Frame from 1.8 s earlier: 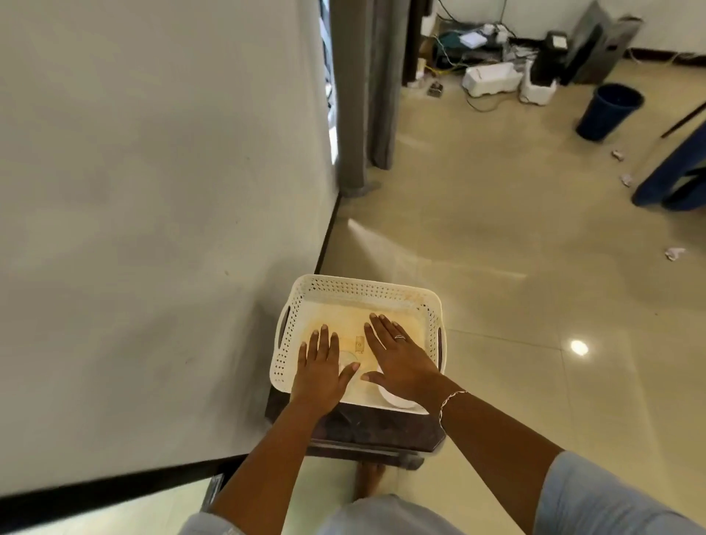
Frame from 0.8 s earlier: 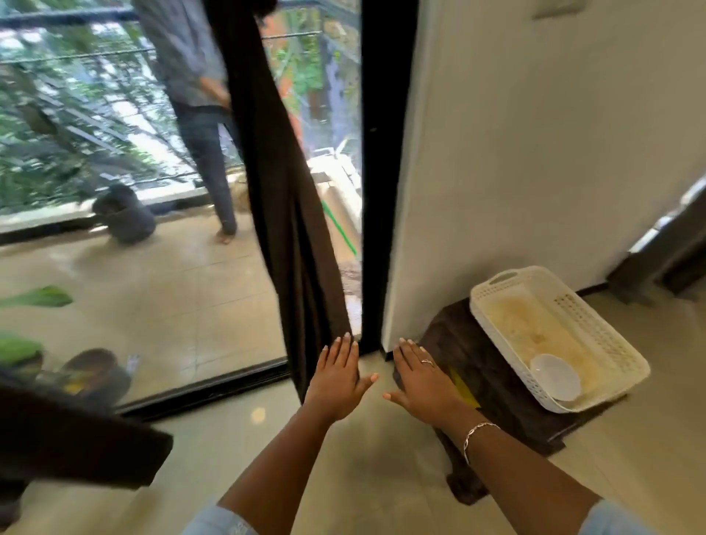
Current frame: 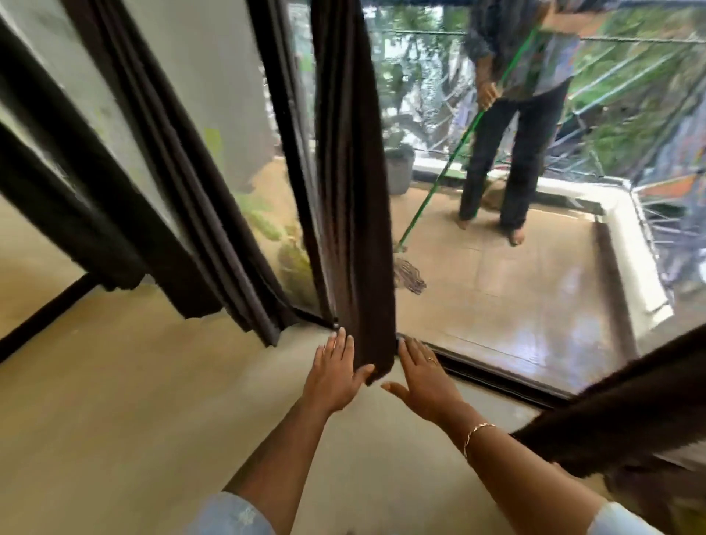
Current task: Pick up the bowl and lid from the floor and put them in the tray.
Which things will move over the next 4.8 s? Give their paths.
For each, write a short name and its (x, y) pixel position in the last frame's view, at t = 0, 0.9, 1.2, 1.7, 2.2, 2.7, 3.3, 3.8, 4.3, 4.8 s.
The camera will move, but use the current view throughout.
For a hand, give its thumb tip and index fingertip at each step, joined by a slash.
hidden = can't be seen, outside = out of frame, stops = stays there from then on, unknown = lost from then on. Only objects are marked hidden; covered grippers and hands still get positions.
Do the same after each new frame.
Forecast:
clear cut-glass bowl: hidden hidden hidden hidden (198, 297) (198, 297) (198, 297) (198, 297) (197, 297) (176, 280)
left hand: (368, 361)/(348, 330) (147, 294)/(127, 285) (112, 272)/(94, 266) (15, 249)/(2, 244) (15, 236)/(12, 232) (39, 208)/(42, 203) (104, 224)/(111, 220) (159, 274)/(161, 268) (177, 288)/(180, 281) (159, 270)/(164, 265)
right hand: (380, 377)/(400, 330) (155, 294)/(160, 263) (124, 273)/(128, 247) (49, 255)/(56, 234) (64, 227)/(69, 215) (90, 205)/(97, 192) (117, 234)/(136, 222) (165, 284)/(180, 272) (188, 297)/(197, 282) (163, 280)/(176, 266)

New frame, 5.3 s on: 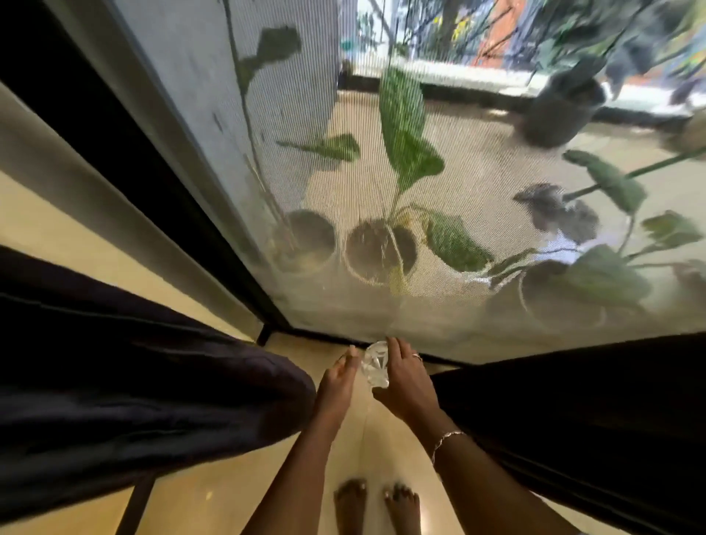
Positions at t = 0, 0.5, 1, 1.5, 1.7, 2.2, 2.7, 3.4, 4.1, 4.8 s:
clear cut-glass bowl: (377, 363) (389, 348) (446, 437) outside outside outside outside hidden hidden hidden
left hand: (356, 347)/(354, 348) (362, 323)/(381, 323) (437, 437)/(455, 431) outside outside outside unknown
right hand: (370, 387)/(388, 332) (378, 381)/(412, 303) (448, 501)/(486, 405) outside outside outside outside unknown

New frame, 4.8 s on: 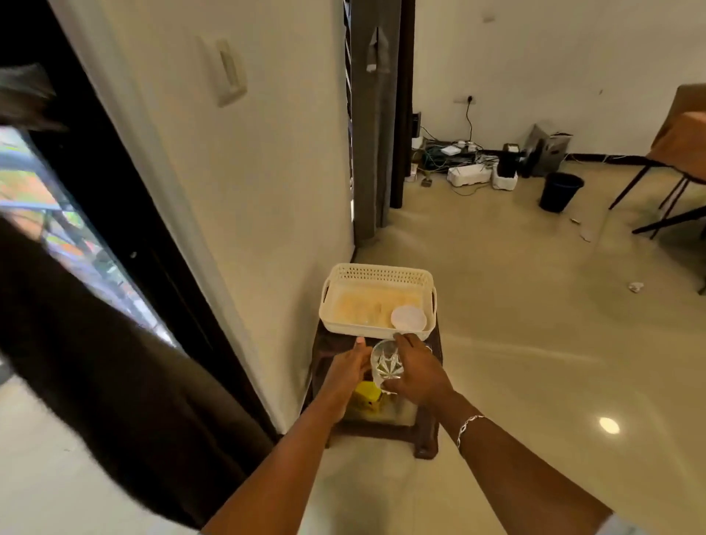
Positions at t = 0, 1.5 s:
clear cut-glass bowl: (387, 364) (362, 283)
left hand: (365, 339)/(383, 353) (349, 262)/(359, 278)
right hand: (380, 379)/(394, 327) (363, 295)/(366, 272)

